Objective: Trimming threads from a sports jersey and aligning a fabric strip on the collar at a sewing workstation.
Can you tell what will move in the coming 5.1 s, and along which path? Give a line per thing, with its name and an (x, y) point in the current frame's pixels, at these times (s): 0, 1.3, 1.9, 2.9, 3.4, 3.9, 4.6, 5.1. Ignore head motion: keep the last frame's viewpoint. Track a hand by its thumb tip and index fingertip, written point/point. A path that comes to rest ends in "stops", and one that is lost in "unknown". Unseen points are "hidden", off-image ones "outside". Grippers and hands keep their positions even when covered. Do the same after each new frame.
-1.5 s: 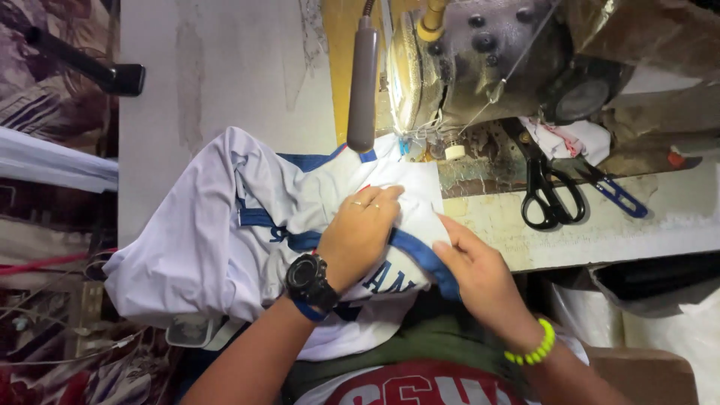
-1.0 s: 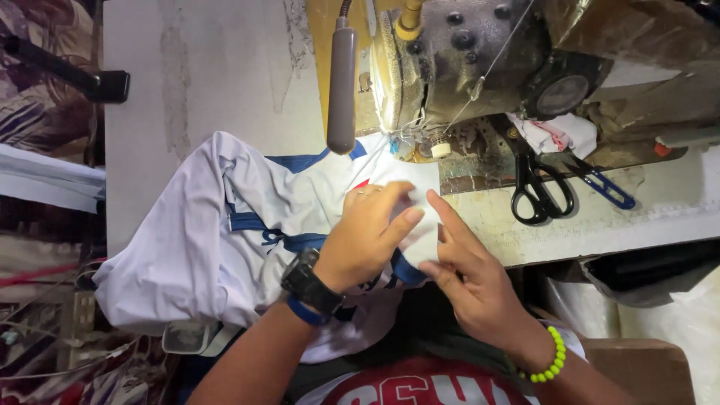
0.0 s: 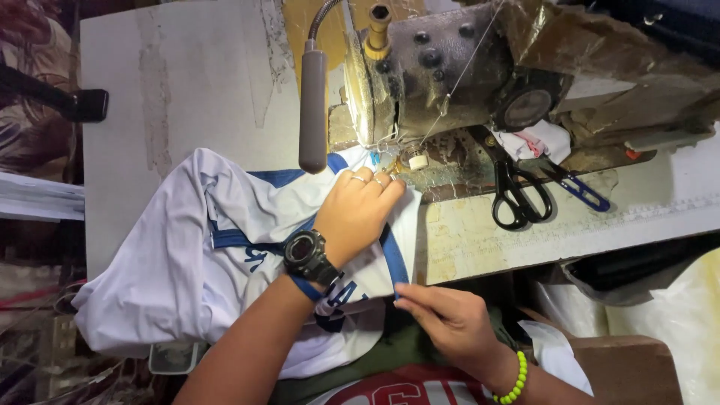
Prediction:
left hand: (391, 195)/(393, 193) (385, 199)/(401, 189) (391, 194)/(372, 173) (385, 183)/(369, 164) (385, 179)/(367, 159) (374, 217)/(378, 206) (377, 221)/(380, 207) (381, 223)/(382, 205)
right hand: (404, 306)/(400, 291) (424, 284)/(404, 275) (401, 269)/(388, 256) (618, 171)/(640, 142) (625, 193)/(618, 194) (460, 241)/(462, 224) (394, 280)/(388, 234) (392, 273)/(389, 229)

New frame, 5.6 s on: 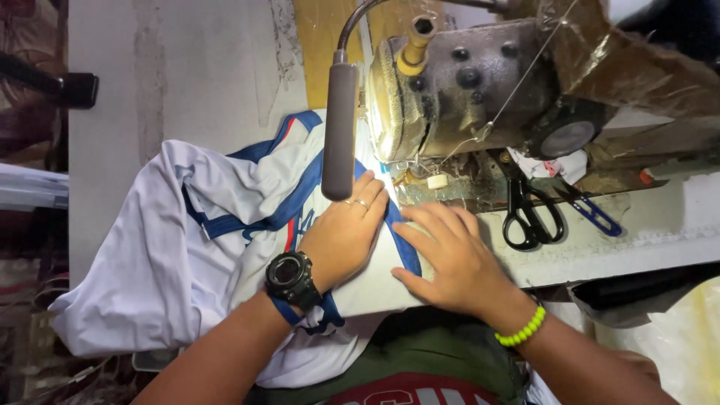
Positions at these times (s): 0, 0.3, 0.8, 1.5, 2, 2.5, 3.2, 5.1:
white sports jersey with blue trim: (227, 234) (230, 234) (231, 234) (231, 234) (231, 234) (231, 234) (233, 227) (239, 209)
left hand: (381, 218)/(387, 194) (395, 231)/(390, 195) (403, 247)/(392, 197) (401, 249)/(402, 205) (400, 250)/(399, 210) (395, 251)/(385, 215) (389, 218)/(375, 191) (395, 184)/(378, 136)
right hand: (396, 264)/(395, 225) (419, 247)/(418, 242) (418, 250)/(418, 250) (421, 251)/(421, 251) (423, 251)/(408, 235) (405, 250)/(397, 234) (402, 214)/(398, 206) unknown

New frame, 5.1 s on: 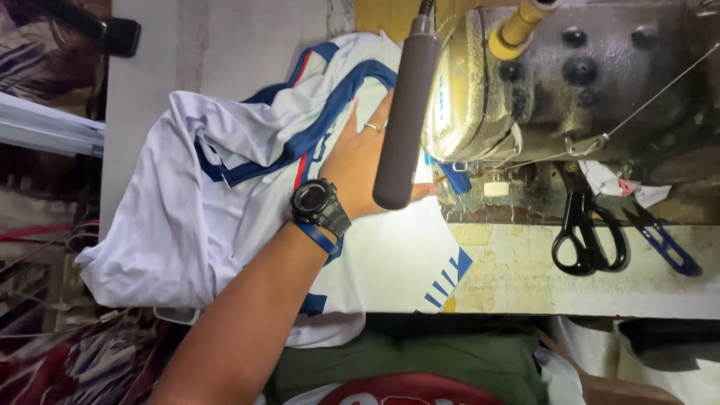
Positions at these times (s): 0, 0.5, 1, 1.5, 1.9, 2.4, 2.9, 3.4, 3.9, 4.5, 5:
white sports jersey with blue trim: (264, 191) (224, 220) (224, 240) (224, 233) (217, 234) (215, 234) (213, 235) (210, 241) (237, 218) (224, 227) (226, 244)
large black scissors: (582, 217) (582, 217) (566, 265) (442, 344) (404, 313) (399, 310) (386, 288) (428, 278) (509, 383) (502, 373) (478, 384)
left hand: (435, 187)/(422, 130) (368, 236)/(342, 154) (374, 260)/(373, 194) (360, 252)/(354, 185) (357, 255)/(341, 182) (358, 256)/(340, 183) (358, 258)/(330, 175) (354, 264)/(332, 180) (294, 225)/(296, 144) (387, 296)/(379, 292) (376, 329)/(377, 292)

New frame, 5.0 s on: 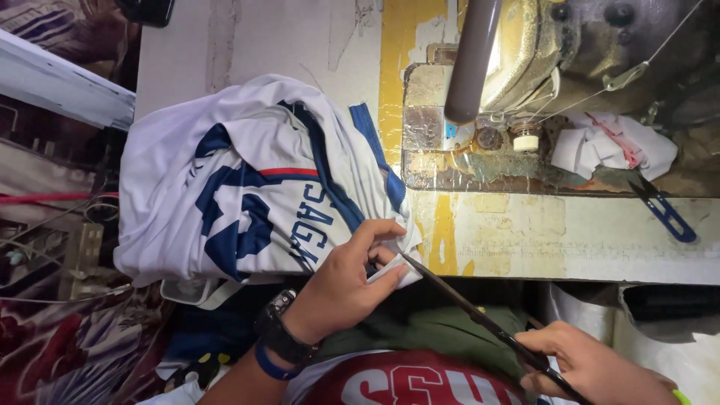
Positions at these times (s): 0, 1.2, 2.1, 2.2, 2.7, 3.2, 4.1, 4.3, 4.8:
white sports jersey with blue trim: (264, 186) (260, 185) (244, 175) (246, 176) (240, 175) (238, 177) (237, 180) (235, 175) (240, 174)
large black scissors: (495, 328) (431, 271) (475, 297) (509, 285) (452, 304) (426, 284) (418, 270) (419, 271) (414, 267)
left hand: (404, 269)/(404, 236) (290, 136)/(280, 89) (381, 211)/(362, 160) (381, 218)/(359, 161) (390, 238)/(357, 169) (389, 240)/(357, 171) (390, 239)/(358, 168) (384, 232)/(354, 161) (369, 203)/(365, 154)
right hand: (507, 372)/(518, 383) (430, 316)/(451, 326) (478, 347)/(501, 351) (499, 333)/(518, 345) (474, 363)/(492, 365) (443, 346)/(448, 349) (423, 318)/(428, 324) (431, 322)/(436, 328) (432, 326)/(433, 327)

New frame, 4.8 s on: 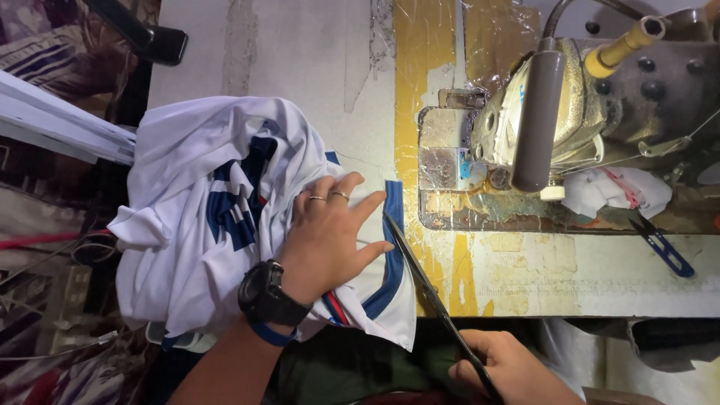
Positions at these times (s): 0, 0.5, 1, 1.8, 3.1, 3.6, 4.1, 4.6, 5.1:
white sports jersey with blue trim: (257, 219) (258, 220) (261, 222) (262, 223) (277, 174) (278, 181) (276, 186) (306, 212) (321, 202)
large black scissors: (441, 313) (436, 309) (515, 317) (617, 228) stops
left hand: (389, 246)/(383, 197) (390, 246)/(389, 193) (392, 212)/(394, 208) (312, 184)/(267, 152) (397, 110)/(382, 75) (366, 191)/(372, 180) (370, 148)/(366, 134) (443, 190)/(439, 168) (488, 239)/(454, 172)
right hand: (458, 373)/(458, 374) (454, 368)/(454, 372) (523, 380)/(547, 389) (402, 314)/(389, 267) (440, 302)/(430, 272) (393, 305)/(385, 268) (396, 307)/(387, 272) (483, 349)/(465, 341) (484, 297)/(484, 276)

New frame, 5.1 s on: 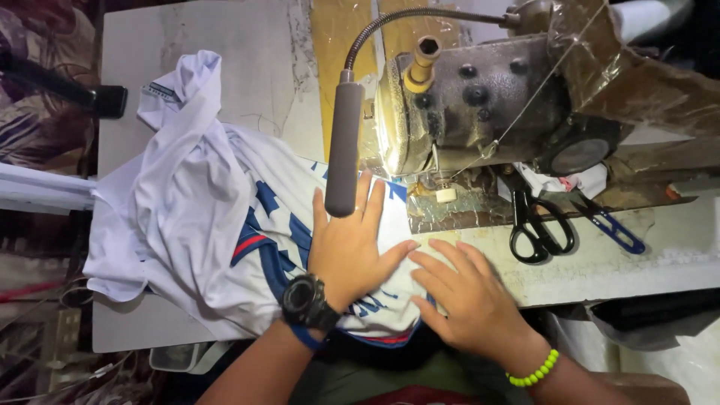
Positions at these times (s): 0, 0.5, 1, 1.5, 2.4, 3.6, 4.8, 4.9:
large black scissors: (531, 214) (531, 214) (531, 214) (531, 214) (523, 217) (495, 378) (555, 237) (555, 237)
white fabric strip: hidden hidden (546, 206) (454, 398) (404, 334) (404, 324) (406, 283) (410, 263)
left hand: (414, 241)/(378, 179) (435, 246)/(402, 189) (470, 341)/(461, 291) outside (406, 322)/(398, 286) (408, 307)/(413, 290) (399, 226)/(400, 223) (391, 208)/(395, 210)
right hand: (414, 298)/(415, 278) (577, 171)/(578, 186) (533, 234)/(532, 233) outside (525, 249)/(541, 215) outside/(521, 394) (407, 341)/(408, 291) (414, 333)/(417, 277)

